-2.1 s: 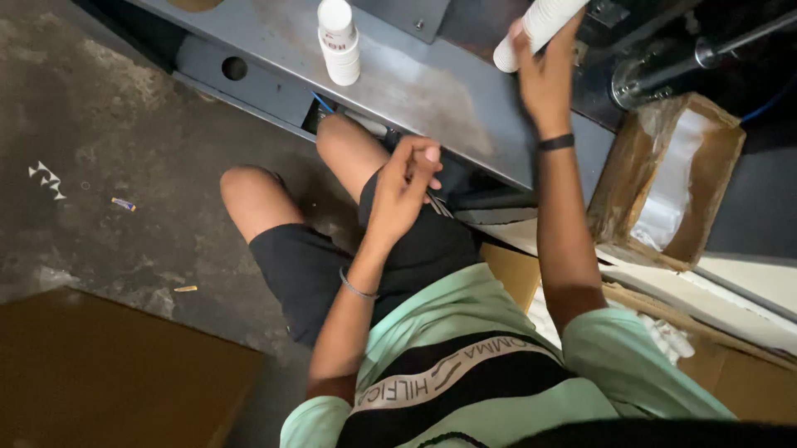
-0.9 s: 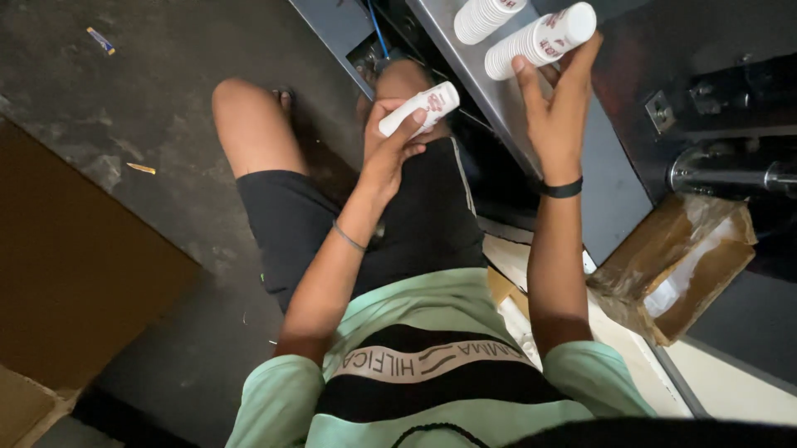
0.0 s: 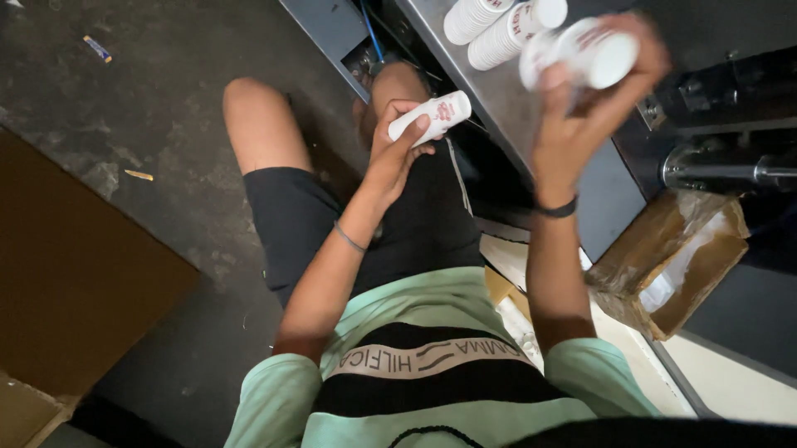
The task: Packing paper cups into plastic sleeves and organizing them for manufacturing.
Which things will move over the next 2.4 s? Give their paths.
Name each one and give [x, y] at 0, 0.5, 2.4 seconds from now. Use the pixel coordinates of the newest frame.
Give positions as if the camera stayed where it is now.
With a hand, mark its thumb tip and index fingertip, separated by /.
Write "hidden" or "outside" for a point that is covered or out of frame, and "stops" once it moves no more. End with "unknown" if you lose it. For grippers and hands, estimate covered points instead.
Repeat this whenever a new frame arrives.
stack of white paper cups: [431, 117] [487, 126] [537, 67]
left hand: [424, 119]/[423, 110] [447, 144]/[464, 109] [440, 129]/[439, 128]
right hand: [540, 74]/[613, 32] [473, 151]/[510, 115] unknown

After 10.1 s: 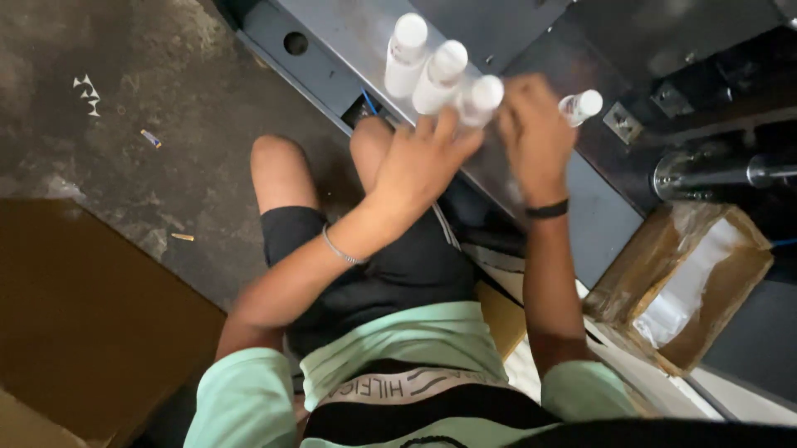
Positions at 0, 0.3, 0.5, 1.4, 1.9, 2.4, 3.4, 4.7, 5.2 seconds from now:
stack of white paper cups: [438, 77] [438, 77] [438, 77] [438, 77] [438, 77] [438, 77] [455, 62] [386, 167] hidden
stack of white paper cups: [476, 103] [462, 164] [500, 217] [610, 350] hidden hidden hidden hidden hidden
clear plastic sleeve: [479, 109] [461, 166] [495, 219] [610, 350] hidden hidden hidden hidden hidden
clear plastic sleeve: hidden hidden hidden [657, 240] [586, 210] [502, 172] [459, 62] [399, 170] hidden
left hand: [449, 151]/[471, 132] [424, 190]/[435, 171] [442, 212]/[433, 190] [525, 308]/[527, 302] [577, 218]/[581, 215] [476, 215]/[463, 215] [437, 105]/[453, 86] [371, 141]/[393, 136] [493, 91]/[442, 30]
right hand: [502, 111]/[503, 98] [441, 217]/[454, 205] [405, 254]/[397, 238] [662, 242]/[667, 240] [590, 211]/[607, 221] [472, 234]/[496, 214] [484, 67]/[485, 53] unknown

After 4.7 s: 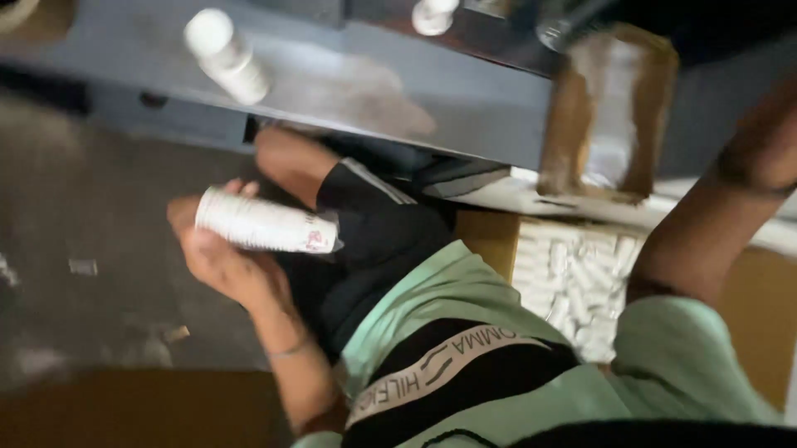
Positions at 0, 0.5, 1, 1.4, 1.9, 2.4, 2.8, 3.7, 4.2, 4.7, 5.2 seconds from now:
short stack of white paper cups: [433, 14] [433, 14] [433, 14] [433, 14] [398, 65] hidden hidden hidden hidden hidden hidden
stack of white paper cups: hidden hidden outside [369, 104] [354, 107] [346, 113] [340, 122] stops
left hand: [220, 225]/[247, 196] [319, 80]/[213, 59] [285, 144]/[199, 129] [215, 195]/[180, 197] [256, 181]/[262, 181] [255, 179]/[275, 189] [250, 186]/[248, 191] [249, 185]/[260, 194] [247, 188]/[254, 187] [247, 189]/[256, 190] [246, 189]/[258, 195]

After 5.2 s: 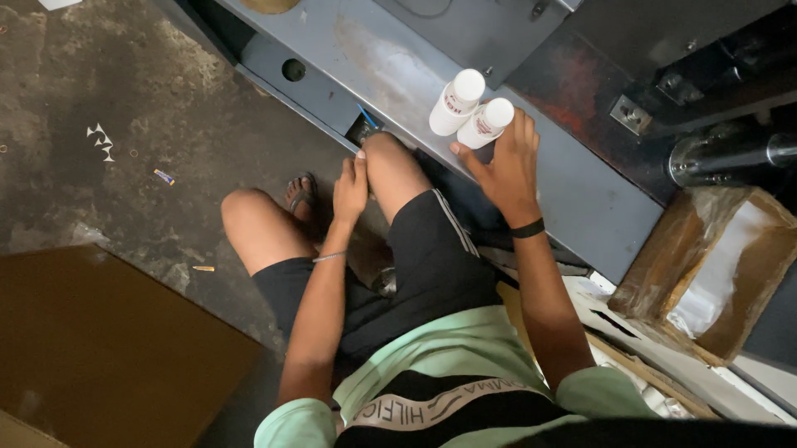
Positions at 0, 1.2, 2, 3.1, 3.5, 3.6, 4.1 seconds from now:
left hand: [360, 153]/[362, 165] [359, 162]/[355, 156] [391, 194]/[393, 196] [388, 189]/[383, 180] [383, 179]/[370, 183] [391, 185]/[383, 180] [395, 193]/[385, 183]

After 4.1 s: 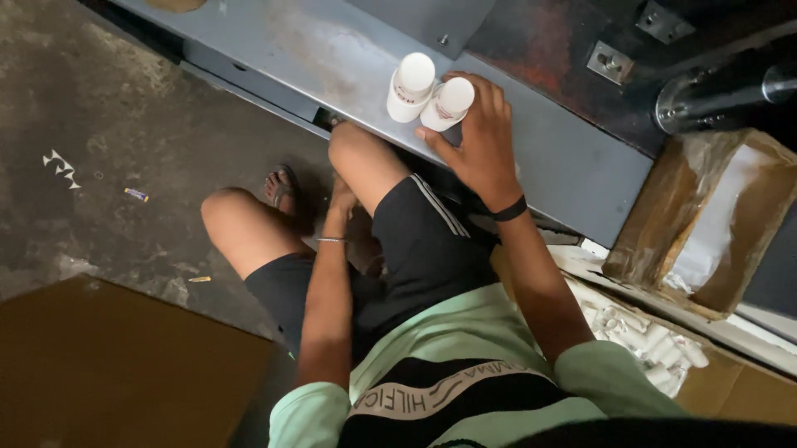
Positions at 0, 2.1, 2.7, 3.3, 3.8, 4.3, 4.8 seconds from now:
short stack of white paper cups: hidden hidden outside [483, 77] [464, 93] [469, 86] [474, 78]
left hand: [370, 176]/[358, 166] [383, 152]/[369, 145] [382, 157]/[368, 153] [376, 161]/[365, 151] stops

